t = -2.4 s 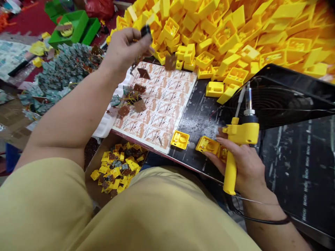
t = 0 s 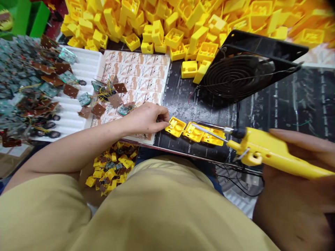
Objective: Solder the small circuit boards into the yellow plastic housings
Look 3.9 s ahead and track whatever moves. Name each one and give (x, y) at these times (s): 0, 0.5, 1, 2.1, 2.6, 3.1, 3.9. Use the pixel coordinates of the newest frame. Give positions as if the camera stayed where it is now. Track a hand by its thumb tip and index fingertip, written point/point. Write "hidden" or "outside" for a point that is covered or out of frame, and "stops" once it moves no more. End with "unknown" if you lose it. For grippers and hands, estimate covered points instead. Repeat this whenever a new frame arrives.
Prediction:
yellow soldering gun: hidden (210, 154) (219, 152) (216, 146) (211, 146) (251, 127) (190, 89)
yellow plastic housing: (194, 132) (194, 132) (194, 132) (194, 132) (194, 132) (194, 132) (173, 112)
left hand: (164, 124)/(165, 125) (164, 125)/(163, 127) (164, 125)/(163, 127) (170, 118)/(170, 121) (171, 119)/(170, 121) (169, 122)/(176, 115) (126, 113)/(138, 106)

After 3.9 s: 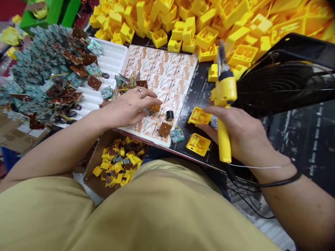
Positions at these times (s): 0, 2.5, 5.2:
yellow soldering gun: (225, 94) (281, 146) (261, 146)
yellow plastic housing: (199, 116) (196, 121) (193, 120)
wired green and brown circuit boards: (171, 132) (178, 136) (176, 136)
left hand: (147, 110)/(159, 105) (184, 112)/(183, 114) (183, 115)/(179, 117)
right hand: (200, 126)/(204, 113) (278, 159)/(318, 138) (260, 161)/(294, 137)

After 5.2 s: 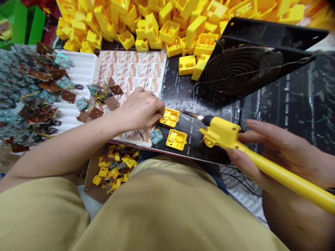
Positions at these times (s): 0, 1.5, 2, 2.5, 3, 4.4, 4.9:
yellow soldering gun: (222, 134) (294, 129) (242, 124) (257, 129) hidden hidden hidden
left hand: (159, 114)/(158, 116) (161, 114)/(157, 117) (163, 122)/(170, 109) (163, 113)/(162, 114) (161, 116)/(160, 118) (161, 116)/(157, 119) (166, 119)/(165, 108)
right hand: (225, 148)/(244, 121) (239, 157)/(245, 136) (217, 147)/(218, 140) (226, 148)/(226, 142) unknown

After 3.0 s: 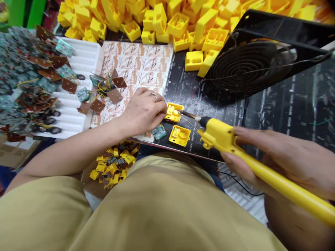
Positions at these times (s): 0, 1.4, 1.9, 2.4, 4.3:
yellow soldering gun: hidden hidden hidden (253, 119) (273, 119)
yellow plastic housing: (180, 136) (180, 136) (180, 136) (194, 146) (190, 145)
yellow plastic housing: (173, 113) (176, 112) (175, 113) (195, 127) (194, 128)
yellow plastic housing: (220, 134) (220, 134) (220, 134) (220, 134) (178, 111)
wired green and brown circuit boards: (159, 131) (159, 131) (168, 133) stops
left hand: (164, 111)/(163, 113) (164, 111)/(160, 114) (169, 114)/(169, 103) (195, 156)/(200, 130) (167, 106)/(167, 108)

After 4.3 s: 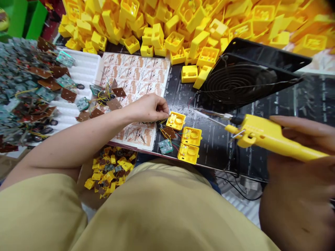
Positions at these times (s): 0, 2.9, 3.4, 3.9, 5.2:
yellow soldering gun: (262, 134) hidden hidden (248, 107) (164, 76)
yellow plastic housing: (189, 74) (189, 74) (191, 73) (170, 99) (161, 102)
wired green and brown circuit boards: (147, 119) (147, 119) (147, 119) (147, 119) (139, 128)
left hand: (166, 116)/(166, 117) (166, 119)/(167, 118) (187, 83)/(191, 72) (172, 82)/(165, 84) (144, 137)/(138, 123)

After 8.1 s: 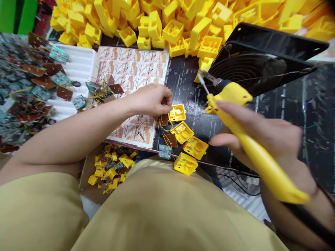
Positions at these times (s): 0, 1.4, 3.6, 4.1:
yellow soldering gun: (231, 105) hidden hidden (221, 129)

